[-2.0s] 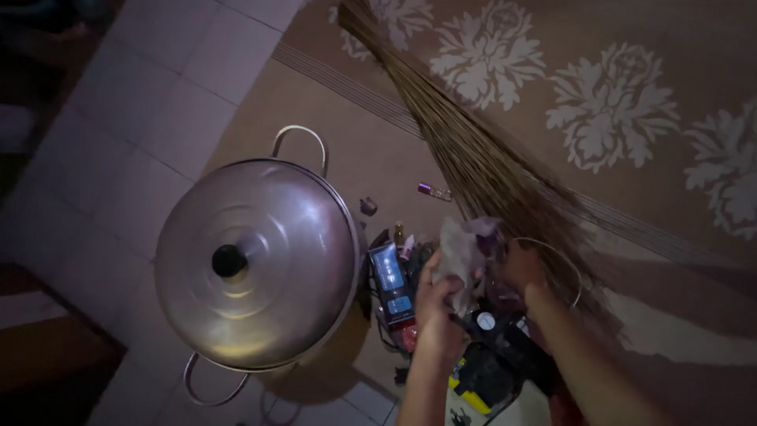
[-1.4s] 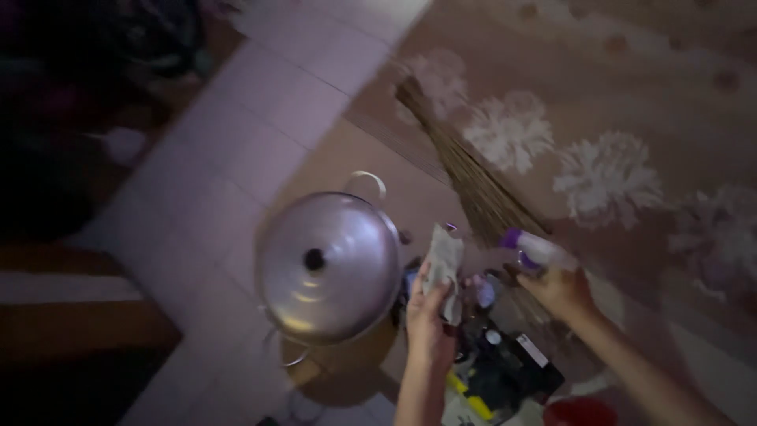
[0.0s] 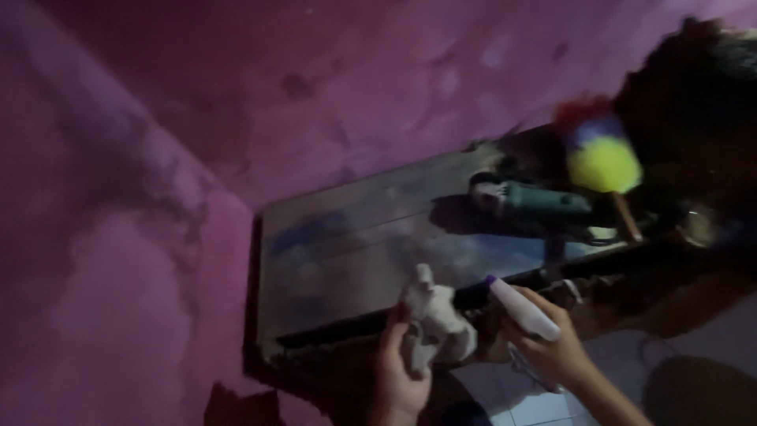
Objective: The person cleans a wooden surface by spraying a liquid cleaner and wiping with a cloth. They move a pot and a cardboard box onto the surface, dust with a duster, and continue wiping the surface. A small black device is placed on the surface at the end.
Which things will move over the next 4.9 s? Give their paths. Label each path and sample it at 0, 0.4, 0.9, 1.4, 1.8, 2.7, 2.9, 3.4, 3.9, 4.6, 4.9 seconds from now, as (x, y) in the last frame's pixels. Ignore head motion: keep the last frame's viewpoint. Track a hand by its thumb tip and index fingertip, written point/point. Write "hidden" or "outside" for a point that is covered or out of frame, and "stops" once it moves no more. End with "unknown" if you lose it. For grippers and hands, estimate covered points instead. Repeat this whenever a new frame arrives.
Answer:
grey cleaning cloth: (435, 322) (332, 331) (324, 321) (295, 327) (263, 340) (249, 352) (243, 353) (247, 354) (283, 341) (329, 336) (335, 334)
spray bottle with purple nozzle: (525, 325) (462, 319) (456, 310) (424, 305) (384, 294) (349, 323) (344, 341) (388, 347) (423, 321) (474, 344) (475, 371)
left hand: (398, 325)/(404, 301) (298, 342)/(310, 315) (294, 331)/(304, 306) (266, 340)/(279, 313) (232, 356)/(246, 326) (218, 368)/(231, 347) (211, 372)/(227, 349) (217, 370)/(227, 347) (250, 354)/(263, 323) (295, 343)/(308, 312) (301, 343)/(311, 311)
right hand: (504, 321)/(502, 292) (447, 310)/(452, 288) (438, 297)/(446, 280) (408, 300)/(413, 279) (363, 283)/(370, 269) (331, 322)/(335, 296) (321, 344)/(326, 315) (366, 344)/(373, 319) (406, 304)/(412, 287) (457, 320)/(469, 303) (457, 349)/(468, 330)

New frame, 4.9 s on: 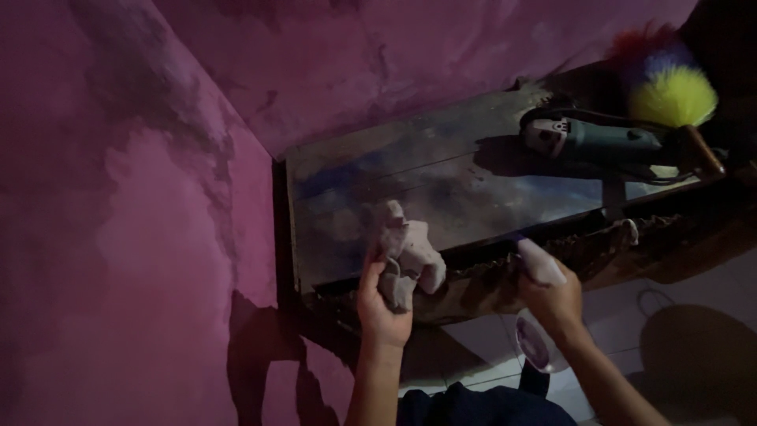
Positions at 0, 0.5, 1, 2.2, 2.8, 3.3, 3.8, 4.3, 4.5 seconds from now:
grey cleaning cloth: (408, 254) (380, 257) (344, 264) (242, 292) (269, 256) (337, 211) (387, 179) (399, 140) (401, 145)
spray bottle with purple nozzle: (539, 293) (506, 301) (477, 301) (379, 282) (390, 218) (481, 206) (524, 195) (505, 185) (498, 179)
left hand: (376, 262)/(378, 233) (350, 279)/(361, 267) (313, 275)/(312, 257) (215, 309)/(214, 285) (242, 271)/(244, 250) (316, 220)/(309, 201) (371, 183)/(360, 166) (414, 138)/(403, 126) (433, 147)/(423, 123)
right hand: (522, 273)/(530, 256) (486, 294)/(484, 265) (456, 294)/(459, 267) (364, 278)/(370, 257) (367, 203)/(376, 189) (465, 192)/(477, 184) (508, 191)/(515, 178) (490, 186)/(491, 167) (483, 182)/(486, 166)

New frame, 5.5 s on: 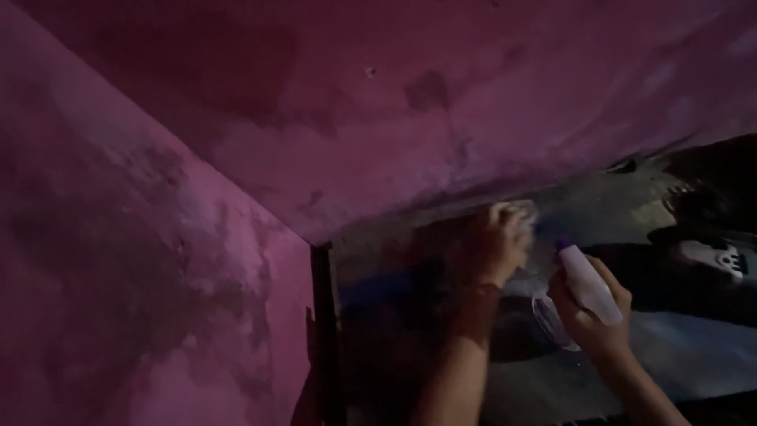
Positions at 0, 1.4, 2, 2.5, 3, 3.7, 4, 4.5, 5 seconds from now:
grey cleaning cloth: (515, 222) (362, 313) (345, 239) (335, 284) (357, 399) (433, 351) (443, 349) (429, 347) (545, 353)
spray bottle with purple nozzle: (577, 296) (550, 292) (550, 292) (550, 292) (550, 292) (550, 292) (550, 292) (548, 304) (519, 290)
left hand: (520, 227)/(518, 214) (372, 316)/(359, 289) (350, 236)/(346, 224) (331, 279)/(326, 276) (355, 397)/(353, 382) (440, 362)/(439, 341) (438, 353)/(427, 327) (548, 341)/(490, 261) (529, 298)/(512, 266)

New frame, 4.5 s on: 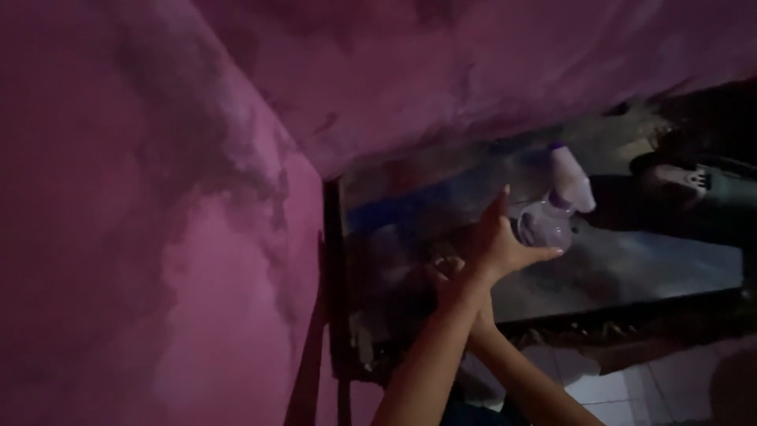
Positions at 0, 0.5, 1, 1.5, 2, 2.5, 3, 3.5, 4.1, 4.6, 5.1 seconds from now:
grey cleaning cloth: (447, 265) (554, 274) (456, 283) (550, 216) (474, 243) (522, 143) (539, 132) (533, 194) (581, 190) (582, 246) (554, 294)
spray bottle with purple nozzle: (556, 207) (531, 192) (392, 182) (393, 192) (388, 175) (418, 161) (456, 161) (480, 169) (499, 177) (508, 183) (517, 192)
left hand: (555, 250)/(505, 184) (540, 210)/(525, 183) (405, 197)/(388, 174) (407, 209)/(394, 191) (401, 197)/(382, 173) (431, 187)/(420, 168) (467, 193)/(454, 168) (486, 201)/(474, 176) (505, 209)/(491, 181) (514, 216)/(498, 189) (518, 223)/(507, 195)
right hand: (429, 299)/(433, 263) (548, 333)/(538, 271) (397, 284)/(382, 270) (550, 221)/(543, 200) (422, 229)/(410, 208) (513, 152)/(511, 138) (536, 148)/(519, 131) (516, 201)/(511, 188) (572, 216)/(558, 191) (591, 282)/(567, 254) (531, 300)/(514, 278)

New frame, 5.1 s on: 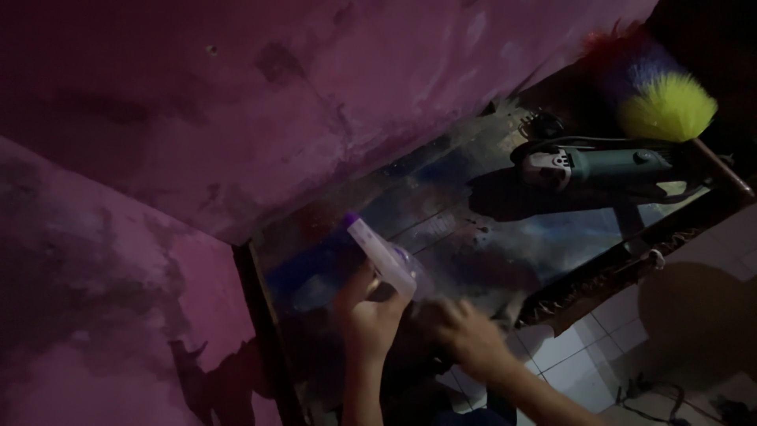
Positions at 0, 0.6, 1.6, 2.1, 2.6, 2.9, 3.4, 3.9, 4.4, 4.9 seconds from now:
grey cleaning cloth: (473, 317) (489, 268) (298, 405) (289, 317) (204, 312) (202, 241) (221, 221) (257, 221) (369, 177) (420, 267)
spray bottle with purple nozzle: (388, 260) (313, 302) (155, 425) (155, 409) (159, 386) (169, 365) (203, 341) (221, 324) (279, 297) (352, 277)
left hand: (409, 275)/(389, 251) (345, 305)/(324, 282) (226, 398)/(193, 385) (223, 387)/(194, 374) (226, 371)/(191, 356) (235, 361)/(208, 344) (255, 339)/(233, 319) (272, 326)/(250, 310) (320, 309)/(291, 285) (380, 294)/(357, 265)
right hand: (456, 328)/(433, 313) (502, 276)/(496, 252) outside (331, 332)/(314, 305) (249, 309)/(238, 311) (237, 254)/(224, 256) (251, 228)/(247, 220) (280, 237)/(266, 231) (394, 195)/(379, 181) (437, 298)/(419, 268)

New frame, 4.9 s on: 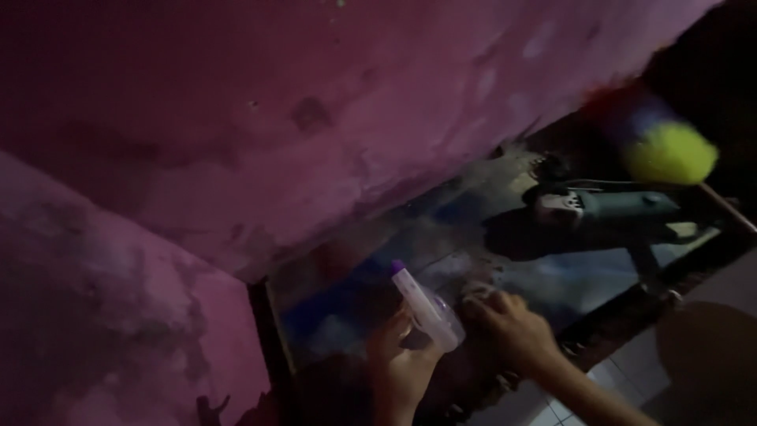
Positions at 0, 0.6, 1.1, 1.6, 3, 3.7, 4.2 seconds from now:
grey cleaning cloth: (480, 298) (676, 264) (636, 254) (634, 226) outside hidden hidden
spray bottle with purple nozzle: (429, 310) (533, 272) (577, 207) (524, 150) (700, 115) hidden hidden
left hand: (446, 326)/(422, 297) (539, 293)/(516, 256) (572, 227)/(555, 203) (519, 167)/(508, 146) outside outside outside
right hand: (487, 330)/(466, 299) (665, 264)/(659, 244) (635, 238)/(634, 237) (609, 237)/(593, 224) outside outside outside

